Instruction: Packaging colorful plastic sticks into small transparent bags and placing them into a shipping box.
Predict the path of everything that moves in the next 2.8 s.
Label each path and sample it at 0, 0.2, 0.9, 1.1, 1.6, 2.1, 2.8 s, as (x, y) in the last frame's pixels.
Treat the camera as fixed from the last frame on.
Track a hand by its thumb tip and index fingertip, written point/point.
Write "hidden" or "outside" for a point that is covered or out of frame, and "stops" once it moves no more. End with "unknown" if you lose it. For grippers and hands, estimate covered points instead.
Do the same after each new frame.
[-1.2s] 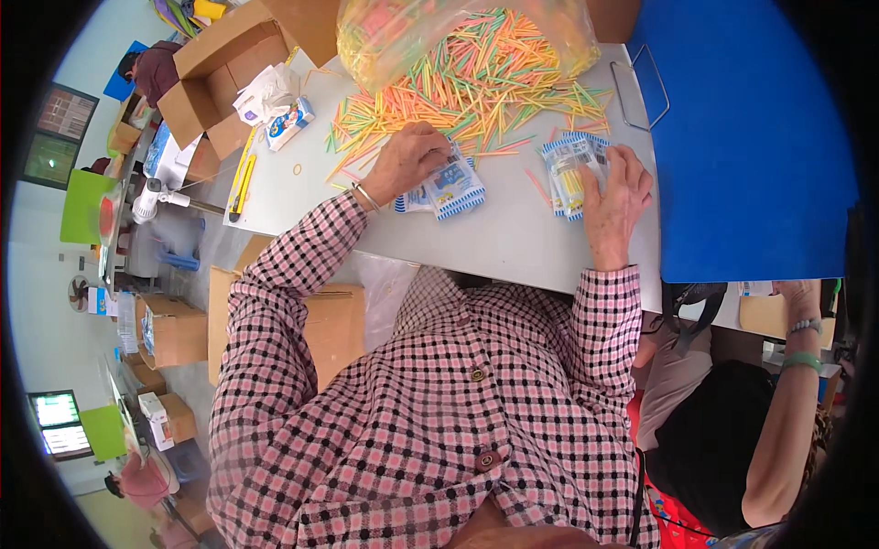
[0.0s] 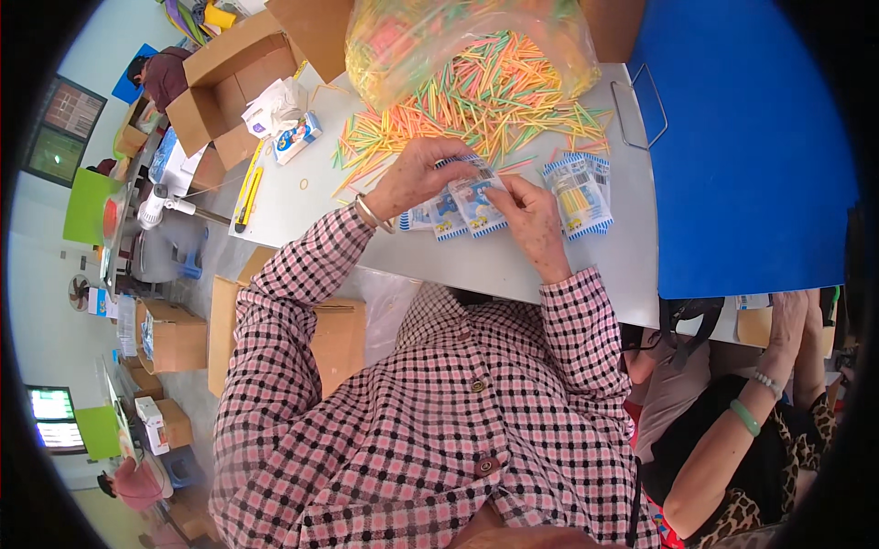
small clear bag with blue striped edges: (478, 202) (480, 204) (483, 187) (483, 188) (486, 182) (518, 156) (521, 118)
left hand: (471, 174)/(475, 166) (472, 174)/(473, 166) (512, 102)/(502, 82) (530, 108)/(514, 90) (516, 94)/(514, 87) (491, 77)/(498, 95) (504, 111)/(507, 101)
right hand: (492, 194)/(490, 184) (491, 191)/(495, 194) (499, 189)/(509, 200) (499, 191)/(510, 202) (500, 186)/(512, 200) (521, 166)/(516, 178) (524, 126)/(514, 113)

